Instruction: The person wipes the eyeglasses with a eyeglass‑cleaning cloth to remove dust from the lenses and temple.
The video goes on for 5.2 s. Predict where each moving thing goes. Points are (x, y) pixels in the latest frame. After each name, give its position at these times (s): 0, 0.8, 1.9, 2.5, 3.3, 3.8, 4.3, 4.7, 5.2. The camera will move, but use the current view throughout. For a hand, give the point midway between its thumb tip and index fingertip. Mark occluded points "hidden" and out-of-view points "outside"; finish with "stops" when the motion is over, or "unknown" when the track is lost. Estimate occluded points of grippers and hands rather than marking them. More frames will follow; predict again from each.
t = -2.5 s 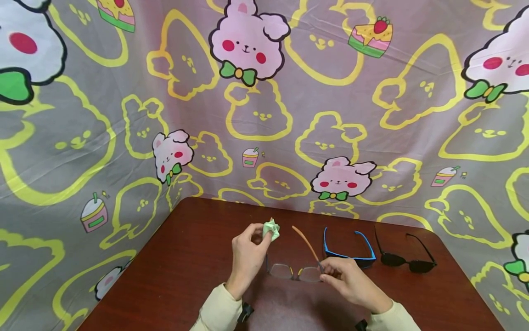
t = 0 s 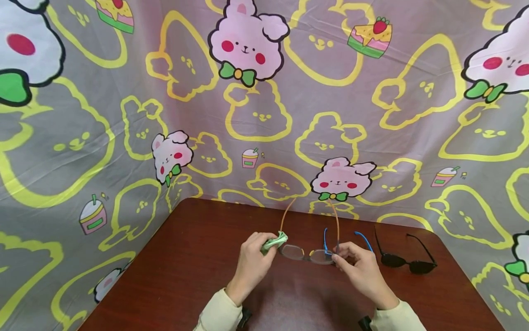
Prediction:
light green cleaning cloth: (275, 242) (289, 250) (293, 250) (293, 249) (292, 245) (295, 245) (298, 250) (299, 256) (302, 257)
left hand: (277, 242) (285, 251) (290, 256) (291, 256) (291, 252) (291, 255) (292, 258) stops

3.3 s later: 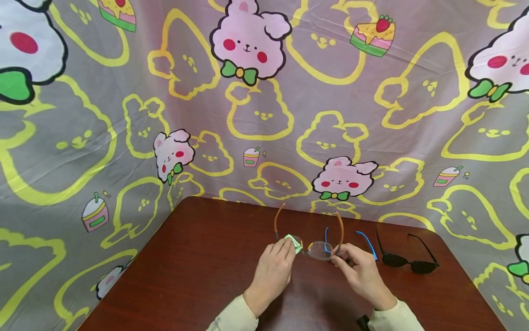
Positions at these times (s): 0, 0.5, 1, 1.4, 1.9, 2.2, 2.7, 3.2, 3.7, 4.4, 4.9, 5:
clear eyeglasses with orange temples: (306, 248) (306, 249) (308, 250) (309, 253) (307, 249) (313, 250) (315, 252) (316, 252) (314, 254) (309, 254) stops
light green cleaning cloth: (293, 245) (296, 245) (299, 249) (300, 255) (303, 256) (305, 252) (310, 256) (312, 259) (313, 262) (317, 264) stops
left hand: (292, 251) (292, 254) (293, 258) (296, 262) (297, 259) (301, 256) (308, 262) (310, 266) (310, 270) (313, 271) (317, 273) (317, 273)

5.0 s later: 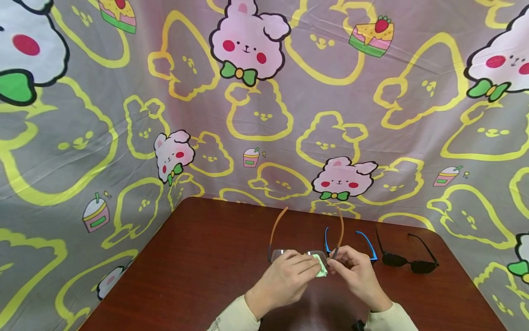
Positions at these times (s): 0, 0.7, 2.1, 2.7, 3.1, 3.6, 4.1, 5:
clear eyeglasses with orange temples: (306, 254) (306, 254) (318, 259) (310, 258) (307, 257) (321, 251) (312, 266) (317, 276)
light green cleaning cloth: (319, 266) (320, 265) (314, 265) (318, 268) (321, 270) (311, 256) (307, 243) (309, 245)
left hand: (317, 273) (317, 272) (309, 272) (313, 275) (316, 275) (307, 259) (299, 248) (311, 256)
right hand: (330, 260) (328, 261) (328, 262) (327, 263) (326, 261) (326, 254) (320, 253) (317, 260)

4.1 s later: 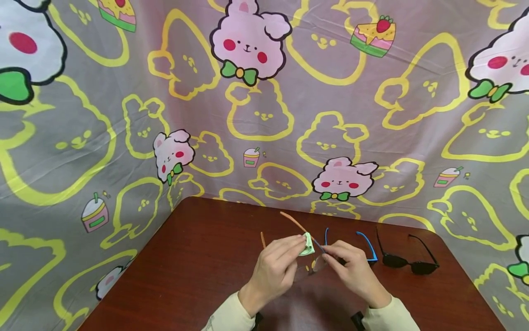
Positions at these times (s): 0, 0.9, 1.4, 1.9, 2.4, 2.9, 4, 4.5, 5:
clear eyeglasses with orange temples: (312, 267) (317, 277) (319, 281) (317, 283) (316, 286) (315, 288) (321, 290) (324, 292) (326, 293)
light green cleaning cloth: (308, 245) (310, 245) (311, 251) (311, 256) (313, 260) (312, 261) (307, 262) (305, 261) (302, 260)
left hand: (300, 249) (312, 257) (311, 263) (311, 263) (311, 262) (310, 261) (306, 262) (303, 261) (298, 260)
right hand: (321, 254) (318, 261) (318, 262) (315, 265) (315, 266) (313, 267) (319, 268) (323, 269) (324, 268)

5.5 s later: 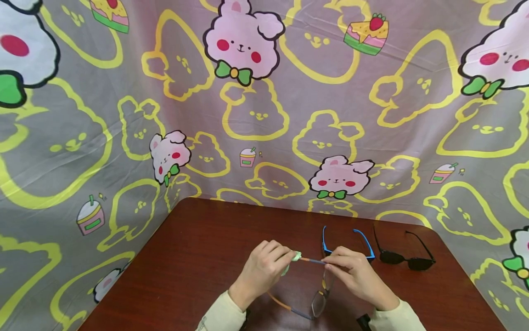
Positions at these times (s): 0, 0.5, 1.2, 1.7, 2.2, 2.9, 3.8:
clear eyeglasses with orange temples: (324, 291) (325, 291) (326, 293) (330, 293) (342, 293) (360, 305) (371, 327)
light green cleaning cloth: (294, 257) (290, 255) (286, 254) (281, 251) (263, 249) (258, 267) (260, 279)
left hand: (293, 255) (289, 251) (287, 250) (283, 246) (265, 243) (261, 261) (264, 269)
right hand: (323, 266) (327, 265) (329, 266) (333, 267) (351, 267) (379, 282) (401, 316)

